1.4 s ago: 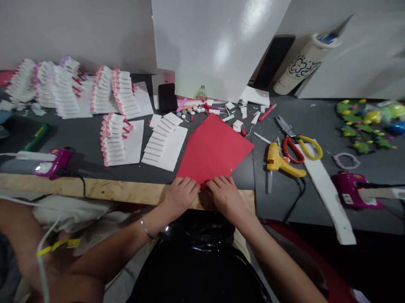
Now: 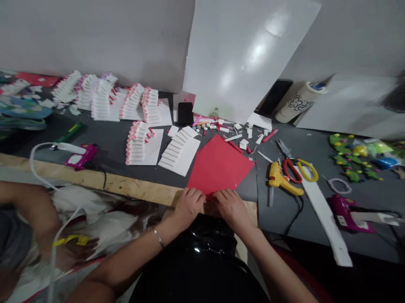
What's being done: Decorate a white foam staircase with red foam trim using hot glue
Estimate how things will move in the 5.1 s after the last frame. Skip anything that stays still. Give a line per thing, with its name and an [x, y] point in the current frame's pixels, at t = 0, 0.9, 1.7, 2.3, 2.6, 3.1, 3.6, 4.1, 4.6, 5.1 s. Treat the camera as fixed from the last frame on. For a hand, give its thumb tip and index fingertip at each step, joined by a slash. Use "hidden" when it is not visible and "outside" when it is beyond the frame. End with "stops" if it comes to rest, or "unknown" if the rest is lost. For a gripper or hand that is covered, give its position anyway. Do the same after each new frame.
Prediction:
red foam sheet: [219, 167] [219, 165] [221, 164] [222, 158] [222, 157] [222, 157] [222, 157] [224, 161] stops
left hand: [204, 200]/[203, 202] [205, 199]/[203, 199] [205, 197]/[203, 197] [207, 186]/[204, 186] [206, 188]/[203, 188] [207, 186]/[203, 186] [210, 188]/[210, 188] [204, 190]/[207, 188] [205, 200]/[215, 191] [213, 216]/[213, 198]
right hand: [216, 199]/[214, 201] [216, 199]/[214, 199] [217, 197]/[215, 197] [216, 188]/[217, 189] [217, 188]/[216, 188] [218, 188]/[218, 189] [218, 188]/[217, 187] [225, 179]/[215, 175] [224, 183]/[216, 175] [224, 182]/[216, 175]

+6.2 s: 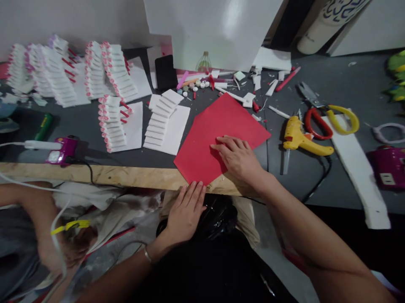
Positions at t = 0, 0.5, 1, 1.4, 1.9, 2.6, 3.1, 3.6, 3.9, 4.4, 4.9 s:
left hand: [204, 205]/[205, 187] [204, 206]/[206, 190] [207, 205]/[211, 184] [209, 204]/[215, 183] [207, 204]/[208, 183] [206, 204]/[207, 181] [203, 202]/[205, 182] [205, 202]/[209, 178] [206, 201]/[210, 176] [206, 196]/[202, 174] [206, 194]/[203, 171]
right hand: [221, 155]/[212, 147] [221, 155]/[212, 147] [221, 155]/[212, 147] [222, 174]/[209, 166] [215, 192]/[207, 183] [211, 192]/[205, 183] [211, 190]/[204, 177] [210, 187]/[205, 175] [209, 190]/[206, 180] [209, 189]/[205, 175] [210, 187]/[208, 171]

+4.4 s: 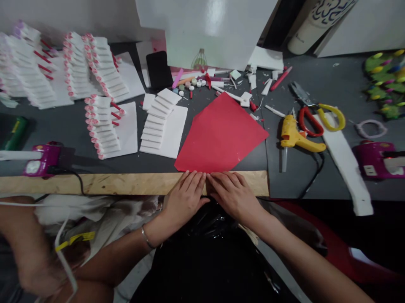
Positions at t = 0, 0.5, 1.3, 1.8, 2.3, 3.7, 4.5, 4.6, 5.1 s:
red foam sheet: [221, 135] [220, 134] [216, 129] [220, 121] [222, 122] [220, 125] [222, 121] stops
left hand: [210, 199]/[204, 177] [210, 197]/[205, 173] [204, 170]/[207, 168] [206, 162]/[207, 161] [208, 163]/[208, 161] [213, 176]/[212, 160] [215, 174]/[208, 149] [215, 173]/[208, 147] [217, 176]/[210, 150]
right hand: [213, 192]/[207, 177] [214, 190]/[210, 173] [221, 138]/[218, 124] [218, 149]/[214, 145] [216, 159]/[213, 161] [217, 169]/[207, 161] [224, 167]/[214, 153] [220, 166]/[212, 153] [221, 165]/[212, 151]

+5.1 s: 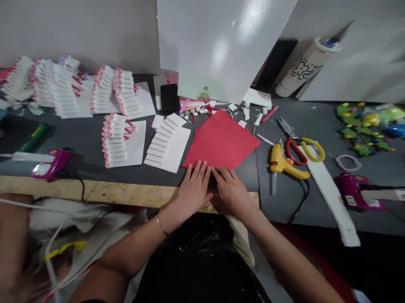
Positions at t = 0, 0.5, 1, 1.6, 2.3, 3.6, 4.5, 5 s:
left hand: [214, 193]/[209, 168] [215, 192]/[210, 163] [217, 193]/[214, 163] [220, 189]/[212, 162] [221, 183]/[215, 155] [216, 148]/[209, 149] [206, 135]/[205, 132] [208, 138]/[207, 136]
right hand: [218, 183]/[211, 169] [217, 183]/[212, 169] [218, 180]/[212, 164] [222, 181]/[215, 165] [222, 174]/[214, 159] [219, 154]/[216, 156] [313, 145]/[309, 149] [291, 147]/[295, 144]

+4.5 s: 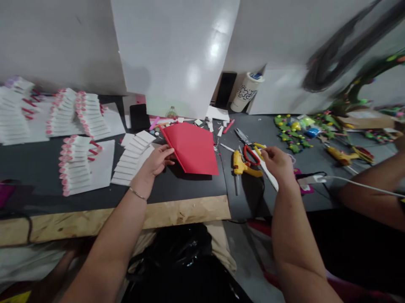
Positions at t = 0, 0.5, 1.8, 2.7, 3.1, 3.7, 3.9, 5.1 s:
red foam sheet: [193, 149] [195, 152] [195, 153] [202, 158] [200, 159] [201, 158] [201, 158] [197, 154]
yellow hot glue gun: [242, 166] [242, 166] [265, 153] [193, 148] [191, 147] [191, 148] [191, 149] [192, 155]
left hand: [176, 151]/[176, 149] [179, 154]/[178, 151] [179, 156]/[179, 153] [181, 161]/[178, 141] [182, 161]/[179, 141] [182, 161]/[179, 141] [182, 161]/[179, 140] [178, 160]/[174, 139]
right hand: [261, 151]/[261, 154] [251, 154]/[253, 151] [250, 162]/[249, 157] [183, 149]/[185, 159] [182, 149]/[185, 161] [180, 153]/[187, 166] [181, 154]/[187, 167] [181, 162]/[190, 174]

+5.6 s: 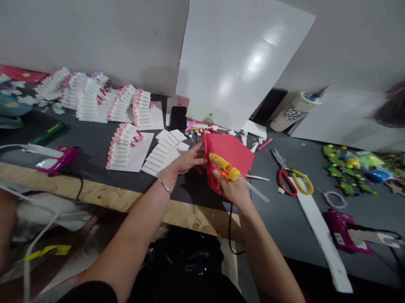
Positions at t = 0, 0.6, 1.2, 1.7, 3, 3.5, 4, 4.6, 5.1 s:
red foam sheet: [228, 161] [227, 160] [226, 158] [225, 158] [222, 160] [223, 158] [226, 151] [245, 151] [246, 156]
yellow hot glue gun: [223, 167] [226, 175] [226, 181] [227, 186] [277, 174] [271, 169] [279, 186] stops
left hand: [209, 163]/[207, 140] [209, 162]/[207, 140] [209, 161]/[208, 139] [208, 160]/[207, 139] [206, 158]/[203, 138] [205, 156]/[202, 136] [205, 151]/[196, 130] [212, 155]/[202, 136] [212, 155]/[203, 136]
right hand: [212, 171]/[219, 187] [214, 177]/[219, 190] [214, 185]/[220, 198] [216, 190]/[223, 207] [268, 178]/[276, 181] [265, 173]/[275, 165] [208, 189]/[206, 181] [216, 176]/[216, 174] [216, 176]/[218, 173]

